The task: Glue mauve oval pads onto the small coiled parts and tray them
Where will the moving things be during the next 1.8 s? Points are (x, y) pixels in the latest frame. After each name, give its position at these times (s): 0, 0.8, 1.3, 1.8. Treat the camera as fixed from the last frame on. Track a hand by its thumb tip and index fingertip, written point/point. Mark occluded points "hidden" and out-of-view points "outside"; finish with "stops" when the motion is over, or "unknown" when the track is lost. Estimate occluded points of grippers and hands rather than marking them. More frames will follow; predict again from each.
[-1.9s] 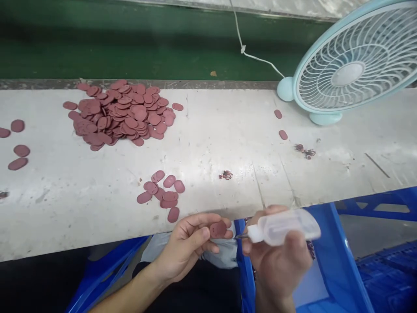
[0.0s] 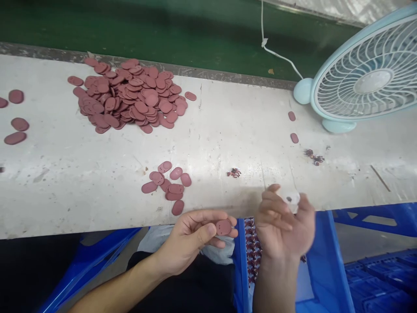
clear glue bottle: (289, 200) (280, 186) stops
mauve oval pad: (223, 227) (208, 224) (213, 223) (215, 228)
small coiled maroon part: (234, 173) (237, 180) (234, 230) (225, 226)
left hand: (218, 224)/(230, 218) (203, 220)/(212, 213) (209, 227)/(215, 213) (215, 235)/(215, 227)
right hand: (300, 197)/(284, 186) (236, 185)/(230, 176) (230, 236)/(235, 229) (225, 235)/(226, 222)

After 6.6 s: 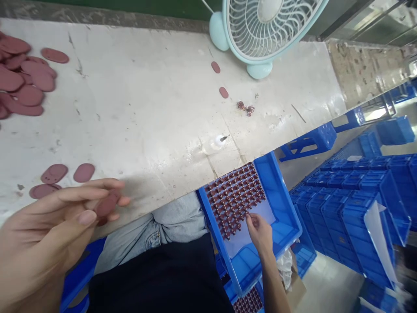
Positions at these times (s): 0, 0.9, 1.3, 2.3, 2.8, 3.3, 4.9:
clear glue bottle: (212, 145) (218, 159) (219, 182) (220, 202) (217, 202) (212, 202) hidden
mauve oval pad: hidden (102, 202) (126, 207) (127, 210) (127, 214) (127, 214) hidden
right hand: (247, 215)/(249, 216) (209, 145)/(188, 152) (180, 187)/(169, 176) (173, 212)/(178, 188) unknown

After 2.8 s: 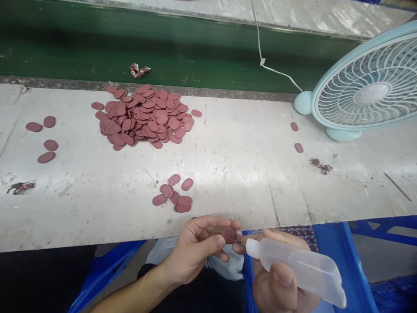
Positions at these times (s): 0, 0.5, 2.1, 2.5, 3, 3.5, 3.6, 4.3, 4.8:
clear glue bottle: (296, 260) (305, 261) hidden hidden (291, 191) stops
mauve oval pad: (229, 235) (229, 235) hidden (203, 217) (201, 215) (202, 216) (204, 216) (213, 249) (221, 237)
small coiled maroon part: hidden hidden hidden hidden hidden hidden hidden (252, 177) (245, 253)

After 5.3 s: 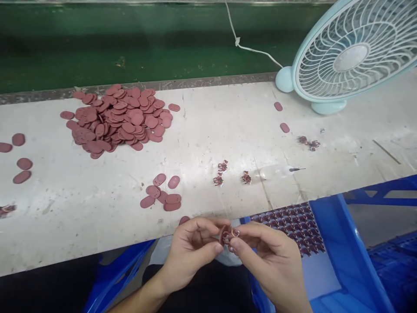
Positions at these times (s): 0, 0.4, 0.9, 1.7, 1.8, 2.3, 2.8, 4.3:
mauve oval pad: (223, 235) (228, 238) (231, 242) (232, 243) (232, 243) (231, 244) (233, 246) hidden
small coiled maroon part: (231, 237) (235, 238) (238, 239) (239, 242) (239, 243) (238, 243) (240, 243) (325, 278)
left hand: (223, 246)/(219, 235) (227, 247)/(225, 246) (229, 249)/(228, 247) (230, 253)/(229, 252) stops
right hand: (231, 240)/(231, 234) (235, 241)/(236, 238) (238, 242)/(239, 239) (240, 248)/(242, 244) (241, 248)/(243, 245) (240, 249)/(241, 247) (241, 245)/(242, 245) (326, 273)/(326, 273)

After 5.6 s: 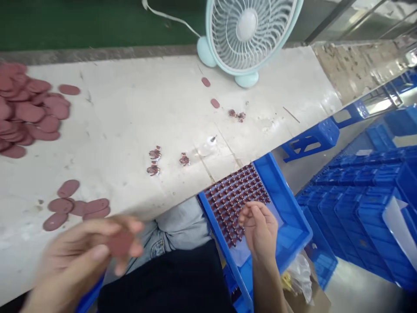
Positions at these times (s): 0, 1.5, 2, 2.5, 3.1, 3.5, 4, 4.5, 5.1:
clear glue bottle: (205, 148) hidden hidden hidden (220, 145) stops
mauve oval pad: (121, 243) (128, 224) (126, 225) (124, 225) (105, 230) (105, 226) (116, 228) (121, 231) (120, 231)
small coiled maroon part: (184, 159) (184, 159) (184, 159) (184, 159) (184, 159) (184, 176) (159, 216) stops
left hand: (114, 237)/(115, 231) (145, 226)/(150, 210) (144, 228)/(149, 212) (142, 227)/(148, 211) (128, 227)/(132, 211) (126, 226)/(129, 211) (137, 235)/(131, 218) (141, 236)/(133, 234) (141, 233)/(135, 236)

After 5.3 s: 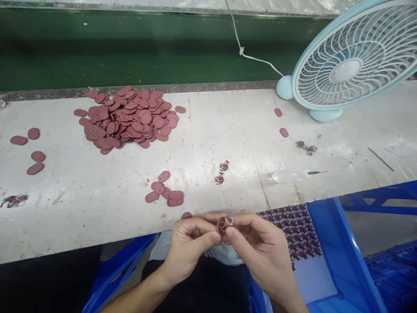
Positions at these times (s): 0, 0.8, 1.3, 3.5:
mauve oval pad: (221, 228) (222, 226) (224, 226) (299, 282)
small coiled maroon part: (227, 224) (230, 223) (233, 223) (296, 276)
right hand: (227, 230)/(225, 227) (231, 226)/(228, 222) (232, 227)/(229, 224) (297, 279)/(298, 277)

